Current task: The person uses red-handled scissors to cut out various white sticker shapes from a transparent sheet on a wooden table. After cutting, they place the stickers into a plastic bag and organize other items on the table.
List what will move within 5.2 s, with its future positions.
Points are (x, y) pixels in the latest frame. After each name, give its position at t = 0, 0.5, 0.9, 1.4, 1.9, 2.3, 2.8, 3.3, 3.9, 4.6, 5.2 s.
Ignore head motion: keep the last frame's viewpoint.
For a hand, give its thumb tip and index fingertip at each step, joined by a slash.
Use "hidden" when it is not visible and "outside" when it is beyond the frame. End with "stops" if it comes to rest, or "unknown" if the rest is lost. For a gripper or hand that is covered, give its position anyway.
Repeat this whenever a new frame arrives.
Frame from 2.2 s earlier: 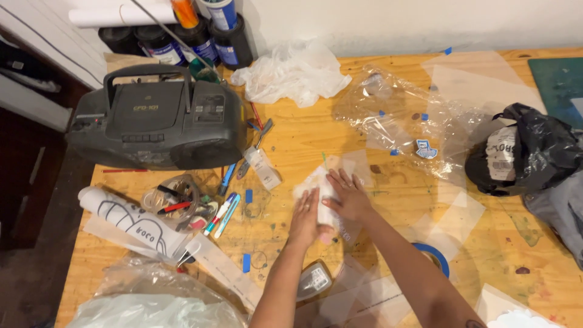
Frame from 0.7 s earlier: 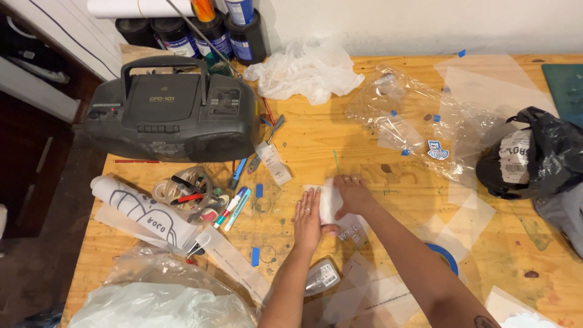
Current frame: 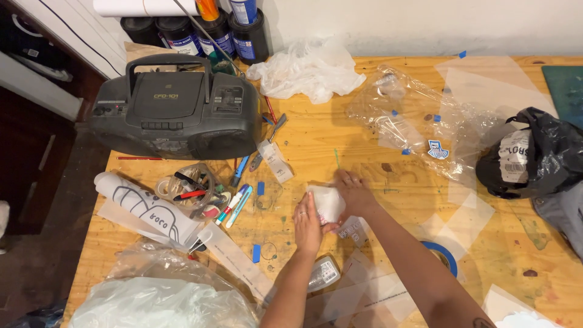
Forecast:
small stack of white transfer cutouts: (328, 204) (329, 206) (351, 201) (468, 307) outside outside outside outside outside hidden hidden
small translucent square cutout: hidden hidden (329, 196) (345, 198) (414, 252) outside hidden hidden hidden hidden hidden
transfer sheet with round scalloped design: (523, 313) (523, 313) (523, 313) (523, 313) (523, 313) (523, 313) (523, 313) (523, 313) (523, 313) (523, 313) outside
left hand: (339, 227)/(310, 191) (338, 226)/(309, 191) (318, 208)/(299, 189) (328, 203)/(328, 185) (407, 268)/(387, 224) outside outside outside outside outside outside
right hand: (338, 225)/(335, 183) (341, 221)/(335, 189) (352, 218)/(359, 196) (457, 308)/(461, 291) outside outside outside outside outside outside outside/(541, 319)

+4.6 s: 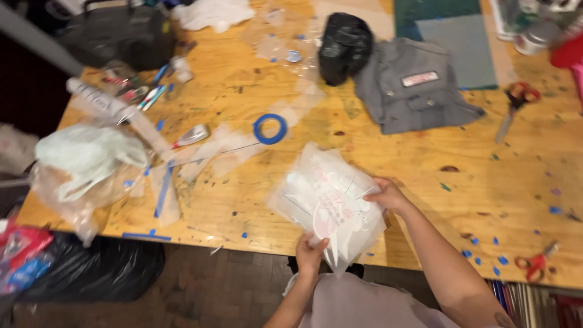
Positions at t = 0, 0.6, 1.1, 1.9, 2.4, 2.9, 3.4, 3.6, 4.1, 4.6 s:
transfer sheet with round scalloped design: (314, 202) (331, 200) (338, 198) (442, 201) (456, 197) stops
stack of transfer sheets with pink lettering: (330, 206) (331, 200) (338, 199) (442, 200) (449, 192) stops
blue tape roll: (270, 128) (270, 128) (270, 128) (270, 128) (270, 128) (277, 125) (370, 175) (367, 180) stops
long translucent strip with black line: (228, 152) (228, 152) (228, 152) (228, 152) (228, 152) (228, 152) (228, 152) (257, 139) (257, 167) (287, 194)
wide translucent film scraps: (293, 109) (293, 109) (293, 109) (293, 109) (293, 109) (293, 109) (293, 109) (293, 109) (298, 111) (260, 159)
short translucent film strip: (167, 196) (167, 196) (167, 196) (167, 196) (167, 196) (167, 196) (167, 196) (167, 196) (199, 192) (234, 186)
left hand: (327, 238)/(315, 232) (312, 227)/(301, 226) (312, 223)/(300, 220) (345, 214)/(342, 211) (279, 224)/(280, 221) (223, 195)/(224, 193) (226, 157)/(217, 140) (237, 152)/(221, 139) (205, 184)/(180, 175) (225, 198)/(221, 184)
right hand: (363, 198)/(363, 186) (361, 192)/(369, 171) (370, 190)/(370, 173) (474, 220)/(485, 211) (456, 186)/(473, 174) (279, 144)/(279, 131) (363, 191)/(371, 183) (339, 178)/(346, 168) (299, 109)/(324, 94) (270, 157)/(272, 140)

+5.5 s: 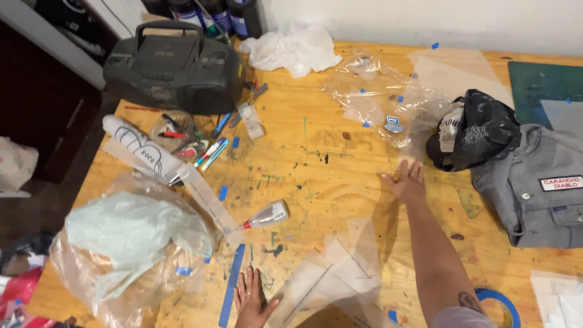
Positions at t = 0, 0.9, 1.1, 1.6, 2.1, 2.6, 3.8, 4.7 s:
stack of transfer sheets with pink lettering: (562, 302) (562, 302) (562, 302) (562, 302) (562, 302) (562, 302) (562, 302) outside
clear plastic bag with blue logo: (381, 98) (364, 164) (364, 161) (335, 217) (322, 282) (459, 311) (480, 322) (423, 254)
left hand: (280, 297)/(256, 268) (280, 297)/(258, 267) (281, 295)/(259, 265) (323, 253)/(315, 234) (289, 303)/(277, 298) outside outside outside
right hand: (383, 172)/(406, 158) (334, 220)/(344, 186) (348, 205)/(343, 203) (358, 238)/(355, 231) (380, 260)/(377, 253) outside outside (537, 298)/(551, 288)

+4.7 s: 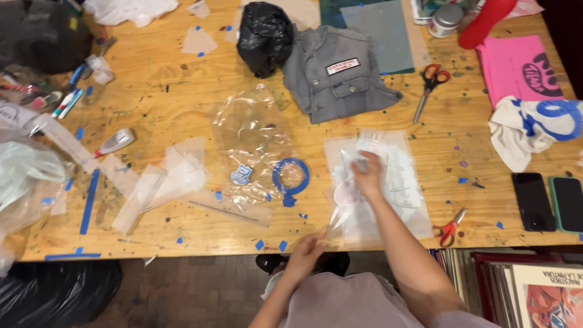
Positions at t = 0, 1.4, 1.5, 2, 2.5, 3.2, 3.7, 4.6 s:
transfer sheet with round scalloped design: (381, 187) (370, 183) (375, 183) (384, 191) (369, 191) (372, 191) (363, 188) (377, 187)
stack of transfer sheets with pink lettering: (373, 187) (370, 181) (373, 181) (386, 189) (387, 189) (372, 188) (378, 188) (379, 185)
left hand: (327, 242)/(323, 233) (374, 181)/(355, 177) (374, 176)/(363, 178) (368, 185)/(382, 183) (307, 214)/(296, 192) (336, 185)/(337, 200) (363, 197)/(354, 190) (359, 178)/(354, 181)
right hand: (353, 162)/(361, 151) (386, 192)/(396, 178) (375, 184)/(390, 177) (372, 197)/(392, 179) (389, 200)/(399, 186) (402, 203)/(404, 174) (385, 183)/(392, 187) (380, 174)/(381, 187)

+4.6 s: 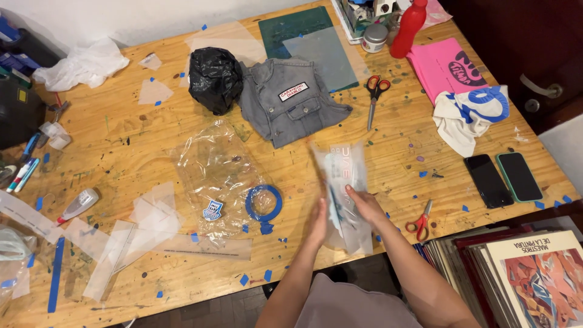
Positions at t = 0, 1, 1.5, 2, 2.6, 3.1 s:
transfer sheet with round scalloped design: (344, 199) (364, 196) (329, 239) (318, 274) (292, 268) (300, 257)
stack of transfer sheets with pink lettering: (346, 196) (370, 193) (333, 235) (323, 270) (297, 264) (304, 252)
clear plastic bag with blue logo: (217, 180) (217, 180) (215, 178) (215, 175) (208, 177) (201, 184)
left hand: (324, 194)/(323, 197) (234, 239)/(237, 235) (235, 247)/(232, 219) (237, 219)/(241, 215) (235, 212)/(240, 200) (228, 226)/(245, 209)
right hand: (343, 185)/(349, 198) (362, 196)/(364, 192) (328, 235)/(327, 229) (319, 266)/(317, 263) (292, 267)/(294, 264) (298, 248)/(299, 244)

